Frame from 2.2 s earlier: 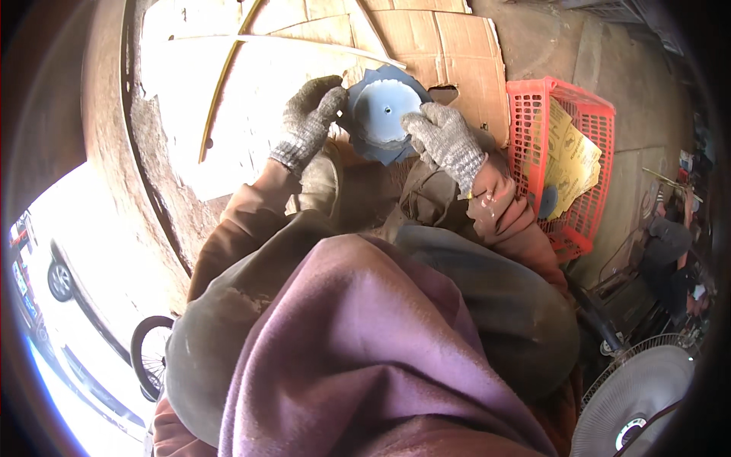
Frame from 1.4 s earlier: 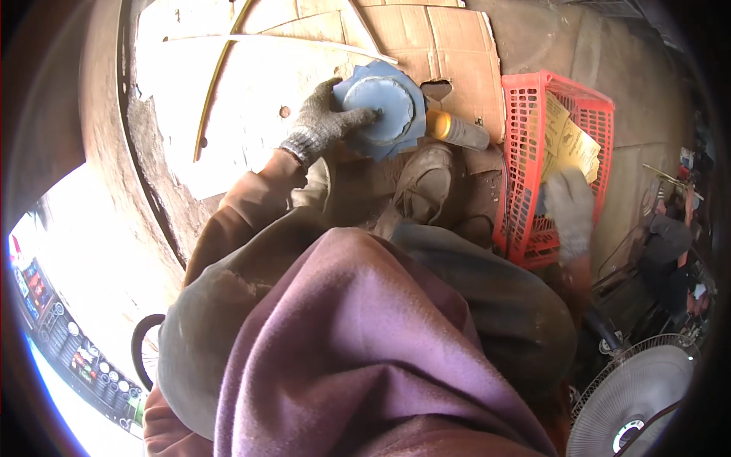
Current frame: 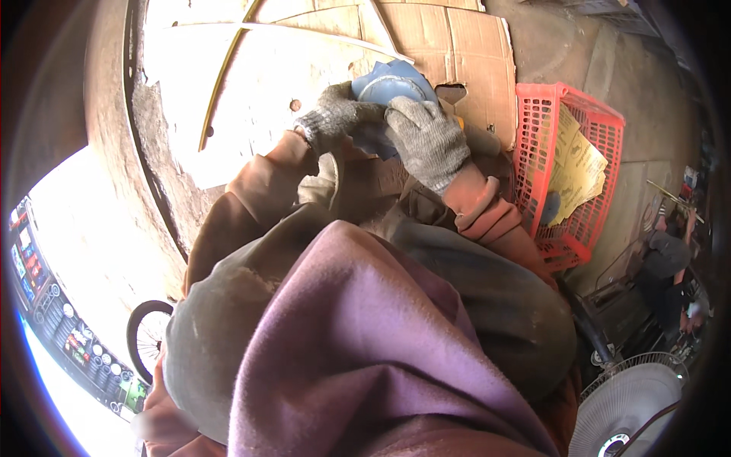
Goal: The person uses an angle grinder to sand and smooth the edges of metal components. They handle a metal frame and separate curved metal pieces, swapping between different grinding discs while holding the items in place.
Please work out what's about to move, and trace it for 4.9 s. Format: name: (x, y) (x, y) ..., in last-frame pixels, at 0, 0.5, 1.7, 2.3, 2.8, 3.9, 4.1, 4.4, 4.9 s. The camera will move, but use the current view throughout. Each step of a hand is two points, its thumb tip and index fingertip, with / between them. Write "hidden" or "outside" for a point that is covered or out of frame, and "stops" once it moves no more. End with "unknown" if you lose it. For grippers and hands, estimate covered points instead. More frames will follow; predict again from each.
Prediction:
blue jagged-edged sanding disc: (389, 101) (384, 105) (385, 107) (393, 111) (390, 100) (143, 55) (190, 150) (239, 215) (326, 326)
yellow and gray angle grinder: (459, 122) hidden hidden (453, 127) (449, 116) (434, 133) (325, 219) (315, 269) (353, 304)
small metal lock nut: hidden (392, 112) (392, 110) (395, 109) (393, 99) (129, 11) (187, 132) (239, 207) hidden
left hand: (383, 111)/(379, 102) (376, 107)/(380, 99) (377, 103)/(378, 102) (327, 71)/(343, 83) (68, 165)/(83, 129) (226, 203)/(253, 125) (245, 188)/(247, 132) (303, 220)/(257, 175) (361, 264)/(359, 200)
right hand: (397, 129)/(391, 114) (395, 122)/(398, 107) (391, 121)/(389, 97) (449, 144)/(472, 111) (437, 138)/(450, 106) (424, 233)/(475, 169) (333, 263)/(368, 227) (328, 296)/(356, 267) (283, 315)/(212, 286)

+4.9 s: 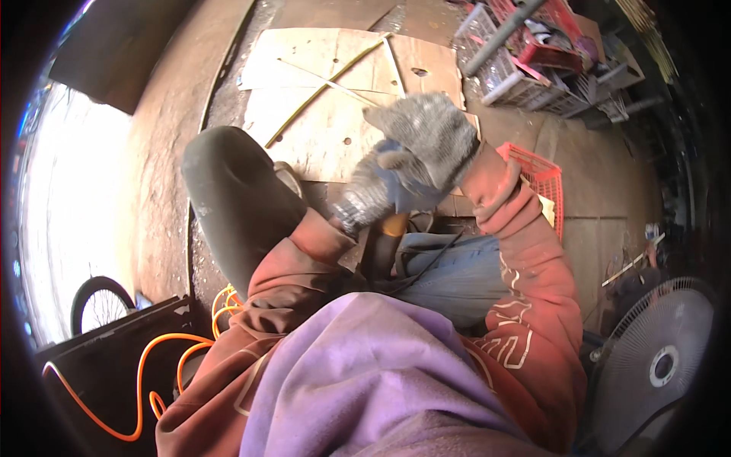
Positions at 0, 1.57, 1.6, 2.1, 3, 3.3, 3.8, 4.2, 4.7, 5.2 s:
blue jagged-edged sanding disc: (402, 171) (403, 192) (400, 192) (427, 167) (419, 195) (423, 172) (420, 182) (427, 173) (431, 178) (427, 196)
yellow and gray angle grinder: (392, 226) (377, 249) (377, 245) (386, 233) (388, 237) stops
left hand: (415, 163)/(415, 138) (418, 181)/(402, 151) (416, 181)/(401, 149) (418, 181)/(403, 163) (409, 186)/(407, 166) (404, 185)/(394, 167) (408, 198)/(407, 169) (418, 196)/(409, 170) (405, 197)/(403, 173) (418, 196)/(411, 169)
right hand: (383, 155)/(375, 107) (387, 189)/(376, 137) (383, 185)/(375, 136) (473, 118)/(438, 130) (394, 179)/(384, 130) (461, 115)/(441, 128) (419, 138)/(413, 125) (435, 134)/(446, 117) (461, 126)/(440, 141) (413, 171)/(416, 143)

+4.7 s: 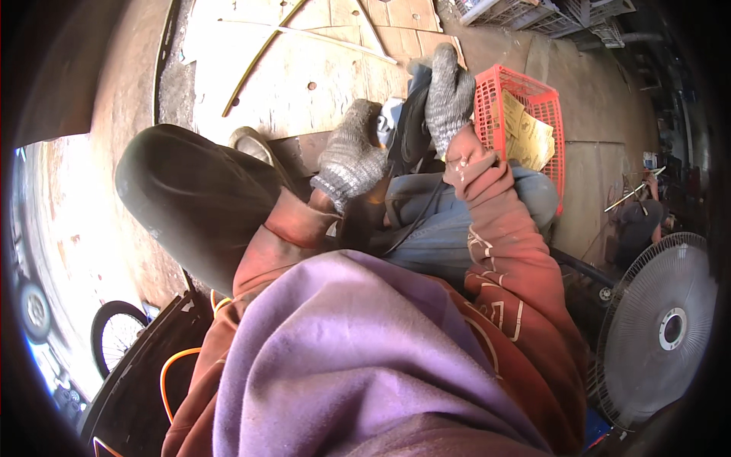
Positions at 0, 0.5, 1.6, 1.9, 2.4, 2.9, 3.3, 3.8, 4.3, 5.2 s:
blue jagged-edged sanding disc: (413, 118) (410, 146) (411, 126) (418, 121) (419, 131) (413, 144) (416, 132) (417, 145) (426, 144) (409, 127)
yellow and gray angle grinder: (370, 194) (374, 199) (375, 199) (375, 196) (375, 203) (375, 200) (373, 203) (377, 199) (373, 210) (371, 199)
small metal lock nut: hidden hidden (432, 132) (431, 128) (437, 138) (434, 138) (432, 137) (437, 144) (443, 151) (425, 131)
left hand: (385, 142)/(379, 115) (401, 140)/(388, 109) (395, 147)/(385, 113) (396, 151)/(386, 114) (401, 150)/(391, 122) (406, 154)/(386, 114) (403, 156)/(387, 118) (406, 154)/(391, 111) (407, 164)/(395, 121) (407, 157)/(395, 108)
right hand: (442, 52)/(419, 71) (388, 116)/(387, 81) (429, 59)/(419, 79) (459, 60)/(438, 79) (449, 58)/(423, 75) (394, 89)/(395, 69) (445, 65)/(429, 79) (397, 86)/(396, 72) (443, 64)/(430, 85) (427, 72)/(427, 65)

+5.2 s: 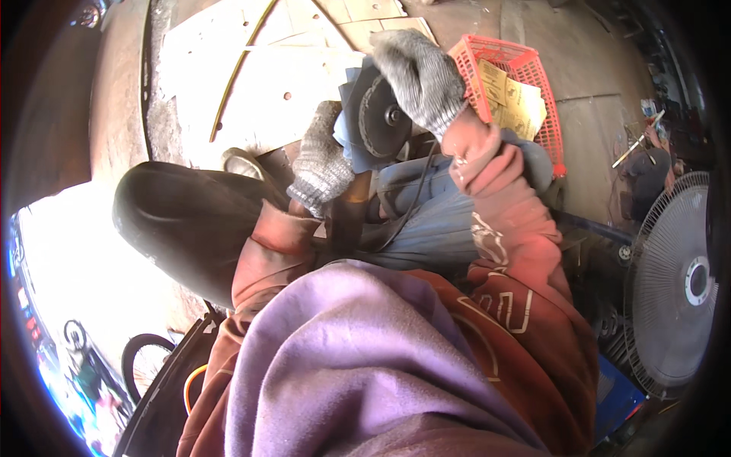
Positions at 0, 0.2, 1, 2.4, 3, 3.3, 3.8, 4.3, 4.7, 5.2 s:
blue jagged-edged sanding disc: (376, 115) (370, 127) (381, 125) (304, 92) (279, 78) (290, 86) (369, 49) (365, 53) stops
yellow and gray angle grinder: (354, 194) (356, 195) (375, 167) (339, 173) (348, 120) (352, 121) (377, 112) (374, 114) stops
small metal lock nut: (393, 115) hidden hidden (298, 97) hidden hidden hidden hidden hidden hidden
left hand: (380, 145)/(361, 100) (385, 141)/(355, 104) (384, 137)/(358, 113) (270, 126)/(275, 109) (264, 66)/(274, 66) (248, 75)/(280, 73) (391, 161)/(384, 158) (391, 161)/(380, 153) (389, 162)/(376, 155) (392, 160)/(378, 148)
right hand: (379, 57)/(381, 50) (346, 84)/(348, 53) (371, 69)/(373, 76) (310, 149)/(310, 119) (316, 134)/(344, 98) (325, 137)/(350, 92) (369, 95)/(386, 82) (375, 92)/(396, 82) (382, 85)/(381, 90) (366, 99)/(358, 104)

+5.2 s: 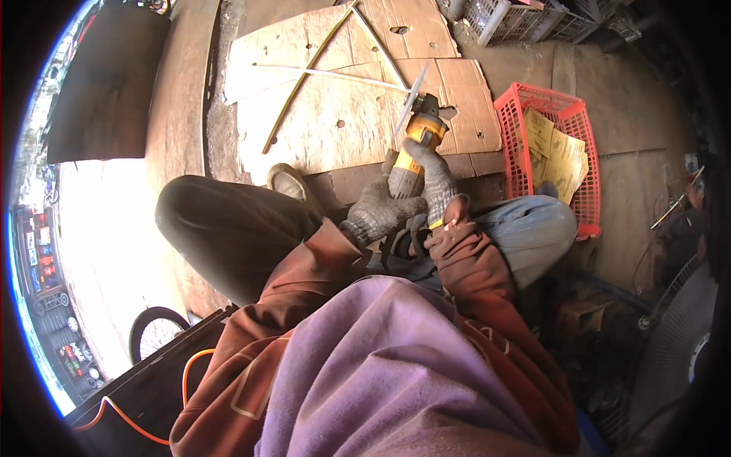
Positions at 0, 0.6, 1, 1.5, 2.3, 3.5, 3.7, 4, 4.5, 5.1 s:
blue jagged-edged sanding disc: (411, 98) (415, 102) (434, 94) (434, 101) (398, 90) (336, 111) (331, 112) (333, 112) stops
yellow and gray angle grinder: (413, 155) (417, 160) (430, 156) (429, 159) (396, 138) (358, 154) (351, 158) (351, 156) (348, 151) (350, 149)
small metal lock nut: hidden hidden (430, 91) (432, 96) (394, 87) hidden hidden hidden hidden hidden
A-shaped brass-colored metal frame: (343, 77) (343, 77) (343, 77) (340, 76) (343, 90) (295, 61) (292, 64) (281, 74) stops
left hand: (426, 203)/(417, 188) (424, 204)/(412, 187) (393, 154)/(396, 163) (297, 95)/(282, 100) (293, 72)/(291, 79) outside/(173, 2) outside/(161, 13) (156, 19)/(146, 30) (132, 34)/(135, 38) (135, 29)/(137, 36)
right hand: (410, 141)/(403, 144) (431, 134)/(418, 148) (444, 133)/(422, 138) (442, 142)/(425, 145) (397, 125)/(390, 130) (342, 145)/(348, 145) (334, 146)/(343, 146) (332, 144)/(340, 144) (332, 139)/(340, 138) (334, 139)/(342, 139)

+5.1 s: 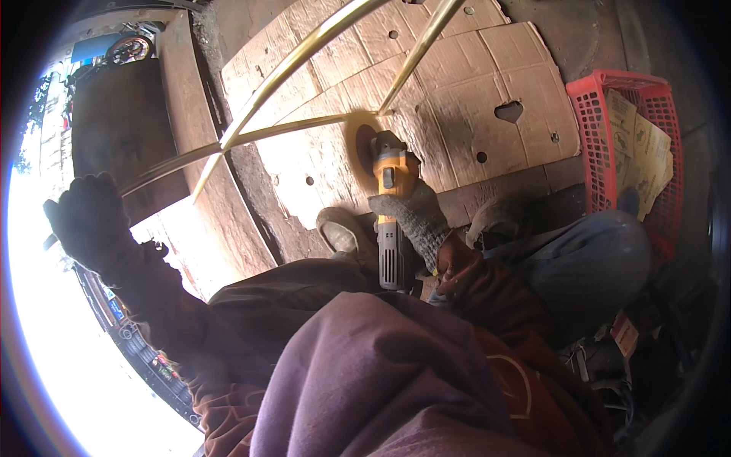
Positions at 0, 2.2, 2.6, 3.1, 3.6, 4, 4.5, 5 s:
blue jagged-edged sanding disc: (363, 150) (356, 153) (335, 156) (333, 157) (347, 155) (352, 155) (359, 155) (362, 154)
yellow and gray angle grinder: (394, 202) (389, 205) (376, 208) (374, 211) (382, 208) (385, 205) (389, 203) (390, 200)
left hand: (89, 192)/(96, 197) (95, 184)/(99, 199) (65, 204)/(90, 208) (98, 179)/(101, 193) (76, 196)/(91, 204) (70, 199)/(93, 204) (92, 189)/(98, 199) (104, 187)/(100, 195)
right hand: (370, 200)/(382, 184) (364, 205)/(377, 187) (353, 219)/(368, 191) (349, 223)/(362, 194) (358, 213)/(375, 193) (362, 210)/(376, 191) (367, 205)/(381, 187) (370, 202)/(383, 186)

